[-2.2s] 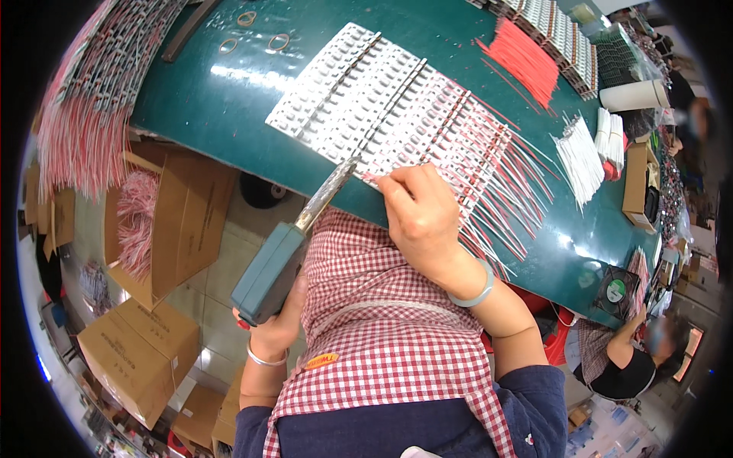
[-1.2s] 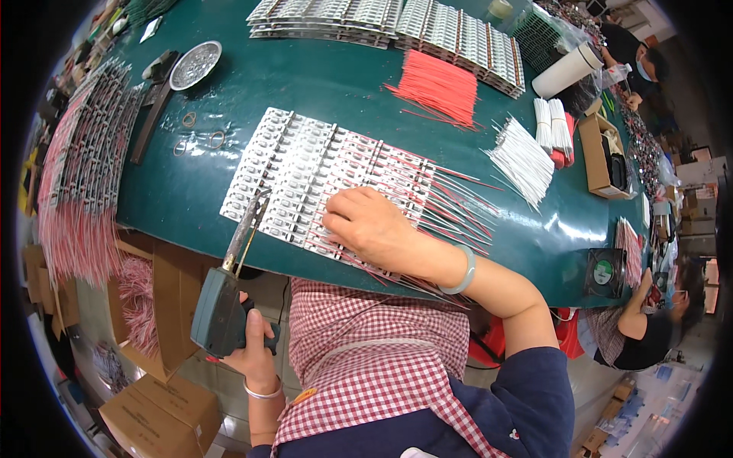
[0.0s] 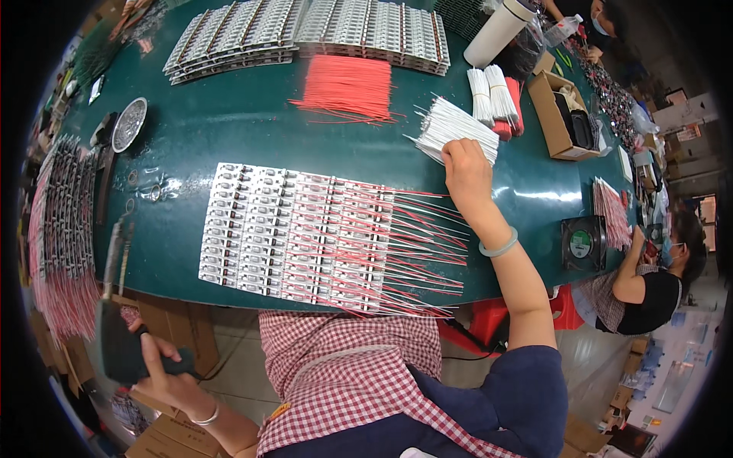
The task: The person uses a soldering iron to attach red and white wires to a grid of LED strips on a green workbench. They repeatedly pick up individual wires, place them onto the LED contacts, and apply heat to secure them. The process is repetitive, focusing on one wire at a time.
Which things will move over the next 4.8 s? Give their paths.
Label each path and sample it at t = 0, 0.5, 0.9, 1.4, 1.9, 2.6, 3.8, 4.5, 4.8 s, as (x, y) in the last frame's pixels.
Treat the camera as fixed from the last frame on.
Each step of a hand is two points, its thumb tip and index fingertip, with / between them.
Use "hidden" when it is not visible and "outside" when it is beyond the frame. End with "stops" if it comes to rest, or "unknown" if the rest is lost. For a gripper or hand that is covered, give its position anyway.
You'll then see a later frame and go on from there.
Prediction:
dark green soldering gun: (117, 323) (130, 316) (162, 299) (211, 267) (255, 265) (252, 279) (263, 275) (252, 290) (262, 276)
small bunch of white wires: hidden (432, 124) (396, 147) (347, 180) (347, 186) (347, 188) (345, 196) stops
left hand: (142, 333)/(136, 321) (161, 329)/(153, 316) (191, 322)/(180, 299) (244, 293)/(223, 266) (272, 287)/(260, 272) (269, 299)/(257, 286) (274, 298)/(263, 285) (269, 307)/(255, 292) (274, 297)/(263, 282)
right hand: (446, 154)/(447, 151) (441, 130)/(437, 123) (383, 153)/(375, 150) (328, 188)/(311, 178) (331, 204)/(315, 184) (329, 204)/(311, 185) (323, 213)/(311, 192) (330, 209)/(310, 193) (329, 210)/(309, 193)

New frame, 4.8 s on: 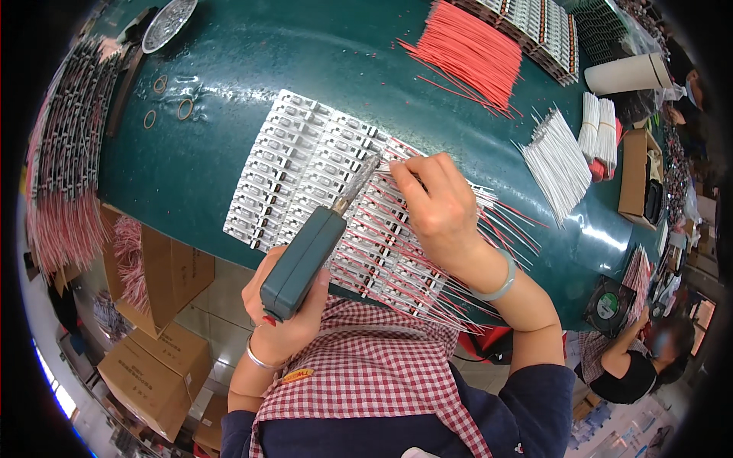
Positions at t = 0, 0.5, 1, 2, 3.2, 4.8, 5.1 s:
dark green soldering gun: (312, 247) (315, 246) (291, 252) (320, 260) (311, 269) (300, 280) (310, 279)
small bunch of white wires: (438, 185) (437, 187) (437, 184) (434, 195) (430, 204) (424, 214) (424, 214)
left hand: (320, 275)/(313, 256) (321, 273)/(315, 258) (312, 281)/(298, 261) (320, 286)/(310, 272) (317, 291)/(307, 280) (311, 303)/(302, 289) (315, 300)/(305, 289)
right hand: (411, 190)/(397, 165) (406, 189)/(398, 163) (404, 187)/(399, 163) (403, 200)/(391, 173) (398, 210)/(391, 184) (393, 222)/(385, 197) (391, 220)/(384, 196)

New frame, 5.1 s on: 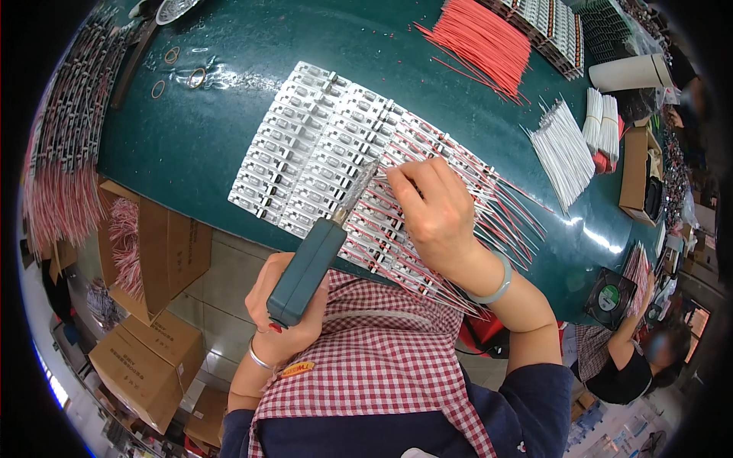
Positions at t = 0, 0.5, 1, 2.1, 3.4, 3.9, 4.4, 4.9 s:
dark green soldering gun: (316, 255) (303, 265) (305, 267) (319, 267) (313, 274) (292, 288) (300, 283) (309, 279)
small bunch of white wires: (436, 191) (435, 192) (432, 199) (432, 200) (426, 208) (427, 206) (424, 215) (422, 214)
left hand: (321, 279)/(310, 265) (315, 286)/(308, 272) (316, 288)/(307, 273) (319, 292)/(311, 276) (315, 298)/(309, 286) (308, 304)/(299, 290) (311, 301)/(302, 287) (315, 300)/(306, 289)
right hand: (402, 197)/(397, 171) (401, 195)/(397, 171) (400, 205)/(394, 179) (398, 204)/(393, 178) (394, 211)/(387, 185) (393, 212)/(389, 186) (390, 218)/(383, 195) (387, 215)/(381, 193)

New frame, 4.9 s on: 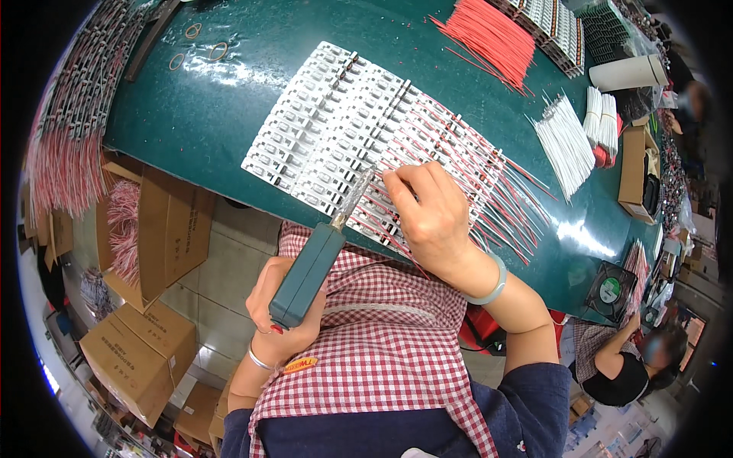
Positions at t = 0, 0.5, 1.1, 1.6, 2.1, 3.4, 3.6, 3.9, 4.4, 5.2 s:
dark green soldering gun: (315, 259) (296, 271) (310, 268) (287, 279) (285, 272) (267, 262) (269, 255) (272, 257) (263, 256) (256, 258)
small bunch of white wires: (432, 195) (433, 194) (430, 202) (430, 202) (458, 171) (533, 155) (557, 157) hidden hidden hidden
small bunch of white wires: hidden hidden hidden hidden hidden hidden hidden hidden (595, 157) (432, 206)
left hand: (320, 282)/(312, 269) (312, 290)/(301, 273) (316, 289)/(308, 278) (305, 295)/(295, 278) (306, 290)/(293, 273) (288, 278)/(275, 258) (290, 276)/(277, 256) (292, 277)/(281, 262) (283, 279)/(271, 260) (289, 286)/(268, 255)
right hand: (397, 196)/(392, 173) (398, 197)/(393, 174) (395, 206)/(391, 185) (396, 206)/(390, 186) (426, 159)/(427, 157) (539, 159)/(541, 157) (549, 155)/(553, 151) (542, 145)/(545, 143) (568, 146)/(562, 138) (403, 203)/(389, 188)

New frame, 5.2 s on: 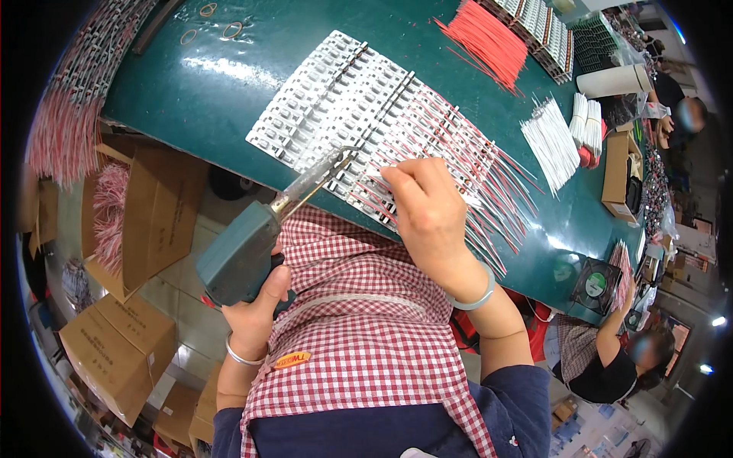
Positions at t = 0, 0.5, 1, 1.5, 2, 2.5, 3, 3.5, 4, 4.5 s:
dark green soldering gun: (249, 240) (293, 260) (294, 261) (279, 273) (291, 266) (282, 272) (277, 275) (291, 269) (289, 270) (274, 277)
small bunch of white wires: (431, 192) (417, 198) (417, 197) (416, 199) (412, 205) (410, 204) (409, 207) stops
left hand: (283, 270)/(261, 238) (303, 278)/(296, 264) (306, 276)/(297, 265) (294, 288)/(285, 273) (301, 281)/(293, 269) (296, 283)/(287, 272) (293, 290)/(282, 275) (300, 285)/(291, 274) (296, 286)/(290, 279) (290, 292)/(283, 282)
right hand: (402, 190)/(390, 172) (393, 197)/(382, 176) (390, 200)/(382, 177) (391, 202)/(387, 178) (386, 203)/(376, 185) (383, 205)/(377, 183) (384, 211)/(378, 187) stops

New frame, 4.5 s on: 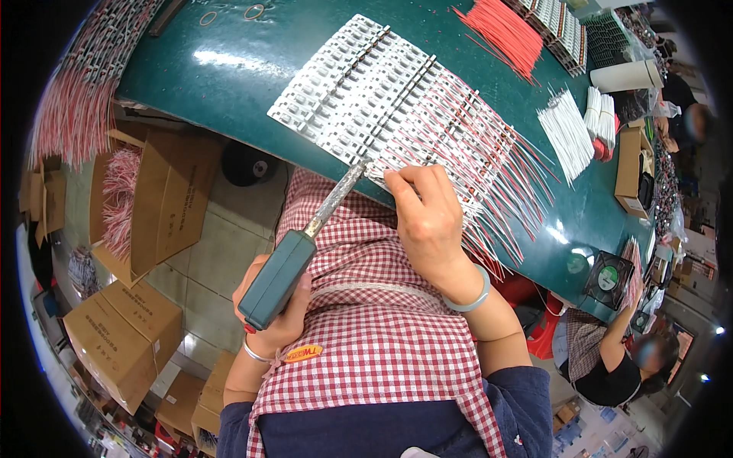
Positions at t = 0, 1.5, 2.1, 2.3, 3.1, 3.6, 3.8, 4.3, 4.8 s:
dark green soldering gun: (285, 264) (220, 243) (255, 253) (261, 253) (265, 252) (259, 260) (262, 257) (271, 242) (259, 254)
small bunch of white wires: (426, 197) (419, 196) (374, 163) (373, 163) (371, 164) (370, 165) (377, 160) stops
left hand: (303, 280)/(295, 269) (258, 262)/(236, 235) (275, 268)/(263, 253) (277, 269)/(266, 255) (275, 264)/(266, 254) (275, 274)/(265, 260) (277, 271)/(267, 257) (280, 257)/(271, 246) (277, 268)/(269, 256)
right hand: (400, 197)/(393, 173) (395, 203)/(386, 180) (349, 165)/(334, 149) (349, 167)/(333, 149) (345, 168)/(330, 150) (345, 169)/(330, 150) (353, 163)/(338, 146) (357, 167)/(343, 143) (354, 161)/(342, 145)

